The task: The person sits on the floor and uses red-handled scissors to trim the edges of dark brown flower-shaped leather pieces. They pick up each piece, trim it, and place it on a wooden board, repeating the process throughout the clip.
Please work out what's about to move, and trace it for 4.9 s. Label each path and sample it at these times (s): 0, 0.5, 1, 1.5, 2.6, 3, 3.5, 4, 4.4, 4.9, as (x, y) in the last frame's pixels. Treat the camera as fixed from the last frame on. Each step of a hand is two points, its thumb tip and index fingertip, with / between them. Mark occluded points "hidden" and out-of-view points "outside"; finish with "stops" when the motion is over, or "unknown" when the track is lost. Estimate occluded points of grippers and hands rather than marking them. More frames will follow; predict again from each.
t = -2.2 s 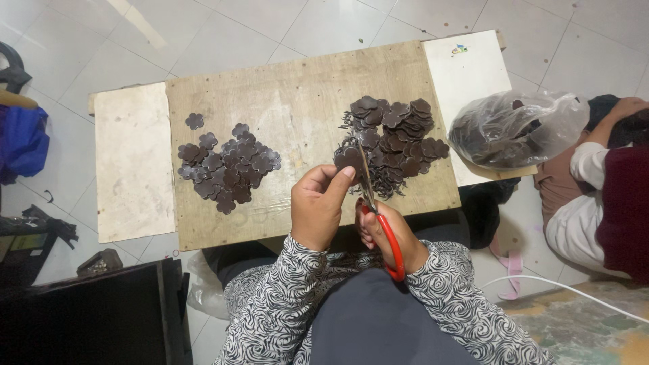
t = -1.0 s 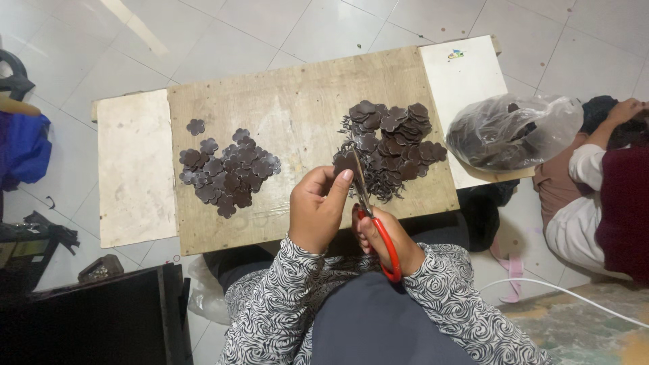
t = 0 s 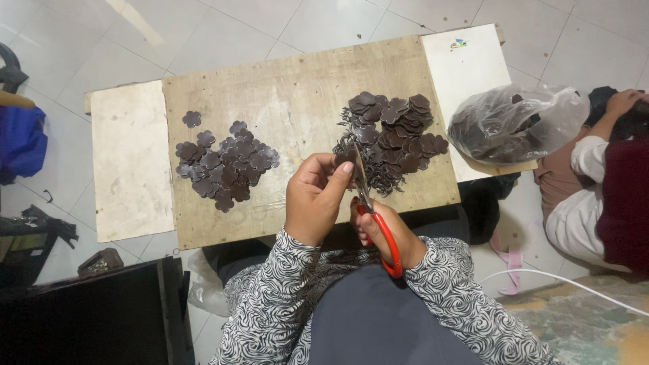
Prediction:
dark brown leather flower piece: (345, 161) (344, 163) (348, 170) (351, 175) (345, 172) (345, 173) (349, 178) (355, 184) (355, 183) (349, 180)
left hand: (348, 167)/(347, 165) (345, 168)/(345, 166) (349, 178)/(347, 174) (349, 182)/(349, 180) (345, 181)/(340, 170) (346, 181)/(342, 174) (351, 183)/(351, 179) (356, 187)/(356, 184) (355, 184)/(354, 183) (348, 179)/(351, 178)
right hand: (365, 217)/(358, 227) (363, 215)/(359, 227) (368, 224)/(350, 226) (373, 229)/(348, 229) (367, 228)/(360, 227) (367, 224)/(362, 228) (377, 228)/(357, 235) (376, 225)/(355, 229) (371, 218)/(356, 223) (368, 211)/(362, 221)

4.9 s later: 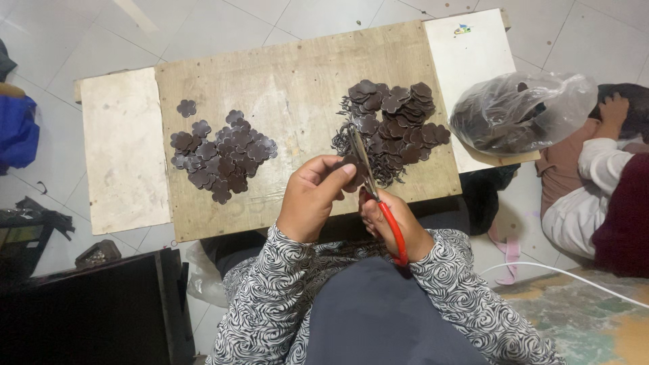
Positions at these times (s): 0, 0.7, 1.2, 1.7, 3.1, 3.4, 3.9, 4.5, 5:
dark brown leather flower piece: (350, 171) (341, 178) (338, 178) (336, 168) (338, 169) (337, 168) (341, 164) stops
right hand: (370, 203)/(363, 214) (363, 215)/(358, 220) (361, 212)/(364, 222) (362, 209)/(364, 221) (364, 211)/(362, 221) (364, 211)/(361, 221) (369, 211)/(366, 222) (366, 209)/(363, 220) (367, 207)/(364, 217)

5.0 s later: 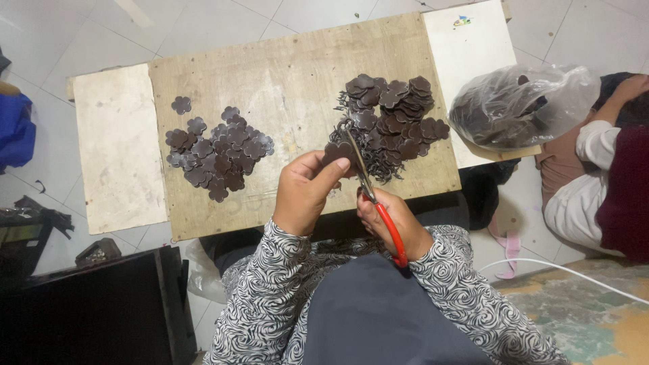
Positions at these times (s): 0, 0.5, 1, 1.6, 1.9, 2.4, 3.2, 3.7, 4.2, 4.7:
dark brown leather flower piece: (340, 159) (340, 160) (338, 161) (338, 157) (343, 160) (341, 158) (349, 164) stops

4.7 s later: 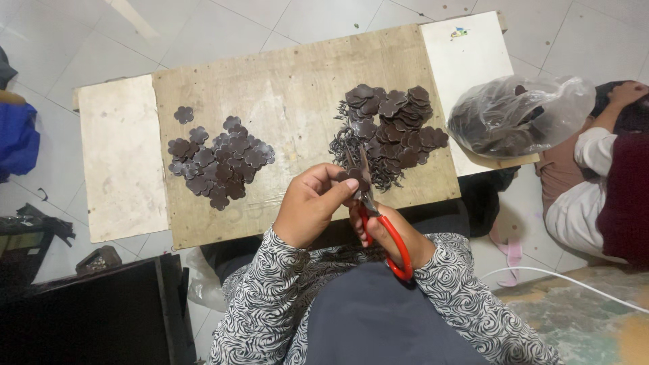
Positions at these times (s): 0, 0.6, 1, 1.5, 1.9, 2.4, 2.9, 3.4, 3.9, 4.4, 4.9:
left hand: (351, 183)/(352, 183) (352, 181)/(354, 176) (348, 182)/(350, 180) (347, 178)/(347, 178) (347, 179)/(348, 178) (352, 181)/(351, 180) (353, 177)/(353, 176) (353, 176)/(354, 175) (353, 177)/(354, 177) (350, 175)/(353, 172) (344, 172)/(346, 174)

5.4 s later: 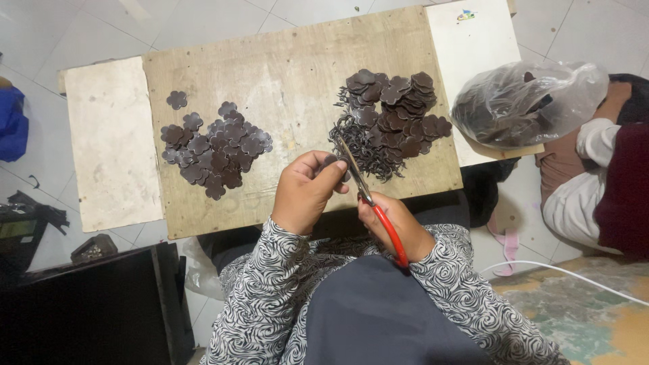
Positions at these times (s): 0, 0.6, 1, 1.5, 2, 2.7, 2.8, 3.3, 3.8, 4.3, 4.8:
dark brown leather flower piece: (336, 168) (327, 170) (329, 159) (336, 163) (338, 164) (340, 162) (341, 162) (351, 157) (355, 158) (349, 157) (349, 160)
left hand: (341, 164)/(342, 166) (337, 169)/(336, 169) (330, 160)/(329, 156) (340, 164)/(338, 160) (341, 161)/(340, 157) (340, 168)/(331, 147) (340, 167)/(330, 146) (355, 163)/(358, 165) (356, 166)/(359, 168) (351, 167)/(354, 168) (351, 167)/(354, 174)
right hand: (361, 207)/(362, 219) (358, 209)/(357, 219) (359, 203)/(359, 219) (361, 204)/(357, 215) (365, 202)/(360, 216) (363, 208)/(360, 218) (364, 208)/(362, 218) (372, 204)/(368, 215) (378, 207)/(364, 211) (373, 210)/(369, 215) (371, 213)/(363, 216)

